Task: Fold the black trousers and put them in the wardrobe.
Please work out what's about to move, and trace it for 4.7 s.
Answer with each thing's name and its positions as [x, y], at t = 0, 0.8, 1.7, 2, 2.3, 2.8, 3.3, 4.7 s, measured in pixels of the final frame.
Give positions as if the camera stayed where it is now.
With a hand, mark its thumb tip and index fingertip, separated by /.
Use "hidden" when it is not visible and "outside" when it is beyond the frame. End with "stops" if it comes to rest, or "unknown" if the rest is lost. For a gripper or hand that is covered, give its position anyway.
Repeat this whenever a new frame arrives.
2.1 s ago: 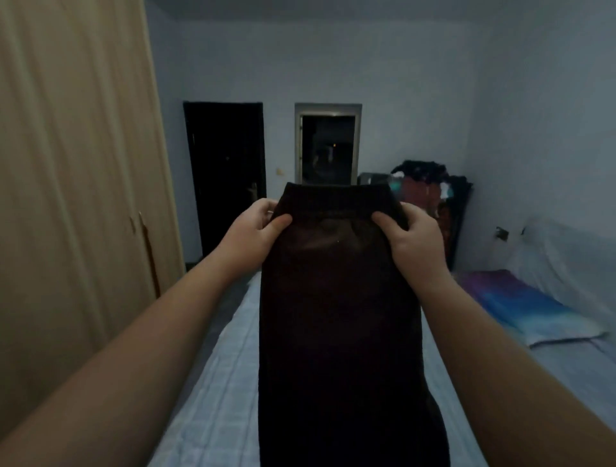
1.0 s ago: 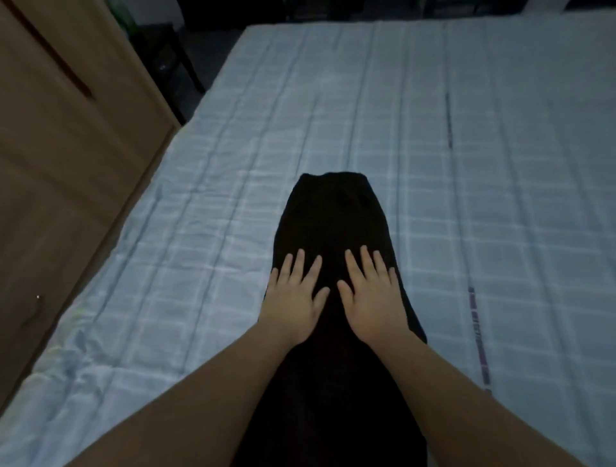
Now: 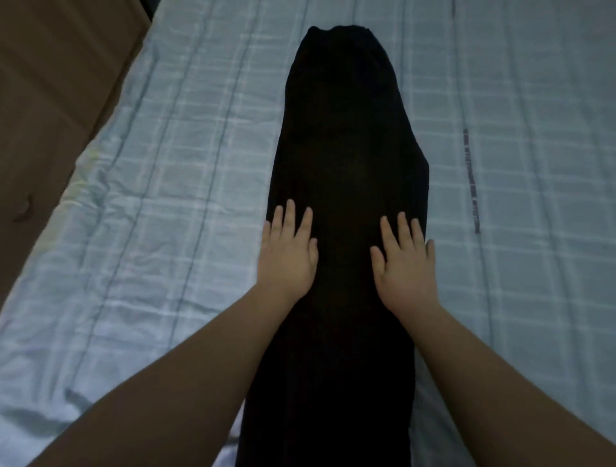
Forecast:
black trousers: [342, 265] [342, 265] [342, 265] [334, 259] [333, 256] [332, 254] [331, 313] [330, 209]
left hand: [311, 240]/[304, 210] [299, 417]/[299, 369] outside/[229, 441] outside/[226, 463] outside outside unknown
right hand: [376, 247]/[386, 219] [403, 428]/[389, 385] outside/[342, 432] outside outside outside outside unknown

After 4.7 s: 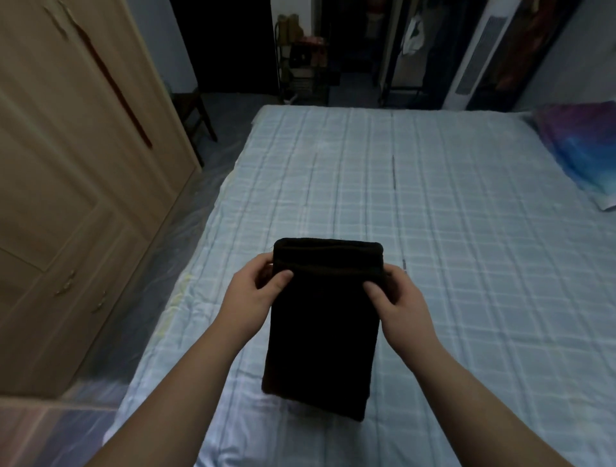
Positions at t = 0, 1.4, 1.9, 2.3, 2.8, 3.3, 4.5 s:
black trousers: [323, 325] [322, 286] [320, 310] [320, 310] [320, 310] [320, 310] [327, 300]
left hand: [288, 271]/[290, 258] [305, 247]/[295, 238] [316, 275]/[313, 261] [310, 356]/[308, 334] [310, 369]/[308, 344] [281, 393]/[302, 365] [297, 272]/[300, 259]
right hand: [366, 282]/[365, 268] [341, 247]/[350, 248] [323, 278]/[330, 265] [316, 351]/[322, 329] [324, 371]/[329, 347] [342, 399]/[326, 372] [351, 276]/[346, 264]

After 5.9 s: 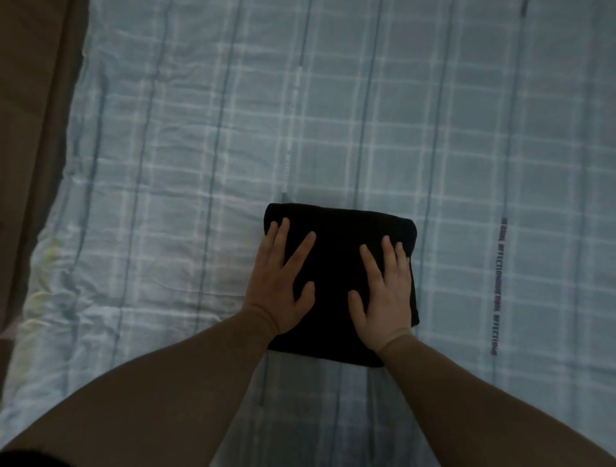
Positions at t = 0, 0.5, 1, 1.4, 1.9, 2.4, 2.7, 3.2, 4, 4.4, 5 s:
black trousers: [339, 283] [338, 278] [335, 288] [306, 381] outside hidden hidden hidden hidden hidden hidden
left hand: [310, 278]/[308, 232] [307, 276]/[301, 229] [306, 302]/[281, 258] [272, 424]/[247, 369] unknown
right hand: [352, 286]/[366, 244] [354, 287]/[369, 244] [351, 330]/[394, 281] [332, 461]/[353, 384] unknown

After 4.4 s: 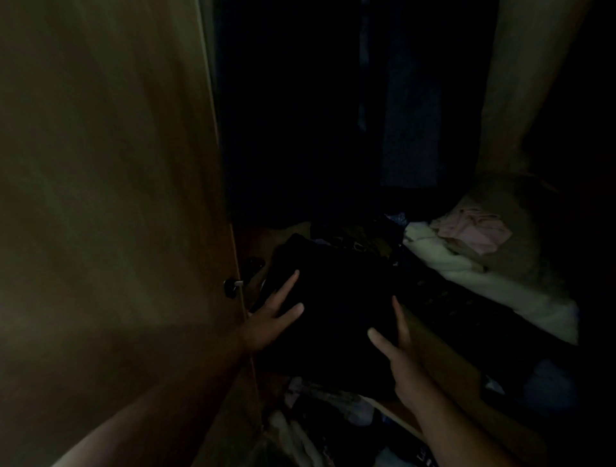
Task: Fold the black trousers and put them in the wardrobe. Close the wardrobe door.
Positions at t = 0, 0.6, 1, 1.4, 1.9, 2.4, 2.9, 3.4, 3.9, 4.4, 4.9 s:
black trousers: [332, 313] [354, 281] [339, 289] [333, 280] [335, 277] [335, 276] [326, 272] [316, 266] [321, 286] stops
left hand: [303, 304]/[299, 270] [333, 252]/[330, 212] [363, 294]/[368, 263] [340, 279]/[352, 251] [339, 255]/[351, 236] [343, 251]/[353, 236] [346, 270]/[354, 246] [350, 300]/[361, 271] [399, 423]/[408, 368] unknown
right hand: [364, 326]/[386, 295] [393, 284]/[414, 255] [375, 284]/[403, 269] [356, 272]/[380, 258] [356, 260]/[368, 238] [356, 261]/[365, 245] [383, 261]/[406, 244] [376, 277]/[390, 269] [445, 453]/[476, 410] unknown

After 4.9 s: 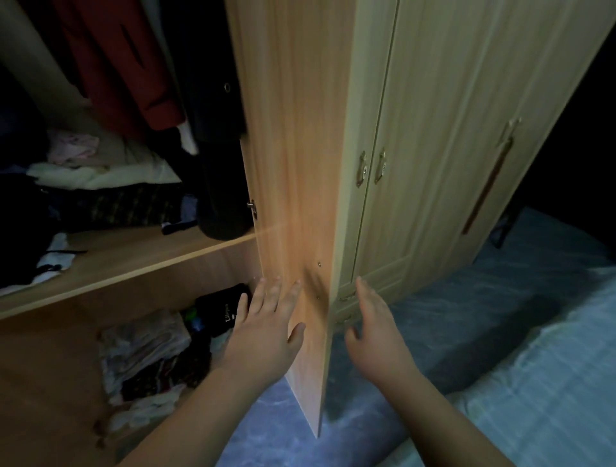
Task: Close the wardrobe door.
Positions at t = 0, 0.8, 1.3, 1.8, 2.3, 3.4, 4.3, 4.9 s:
wooden wardrobe door with brass handle: [303, 183] [123, 165] [113, 158] [130, 154] [85, 235] [85, 235] [108, 142] [113, 150]
left hand: [303, 318]/[297, 277] [68, 341]/[44, 297] [12, 325]/outside outside outside outside [66, 263]/[44, 220] [70, 259]/[56, 215]
right hand: [350, 329]/[357, 278] [117, 334]/[100, 280] [92, 288]/[79, 241] [96, 282]/[84, 241] outside outside [102, 261]/[90, 221] [96, 266]/[90, 221]

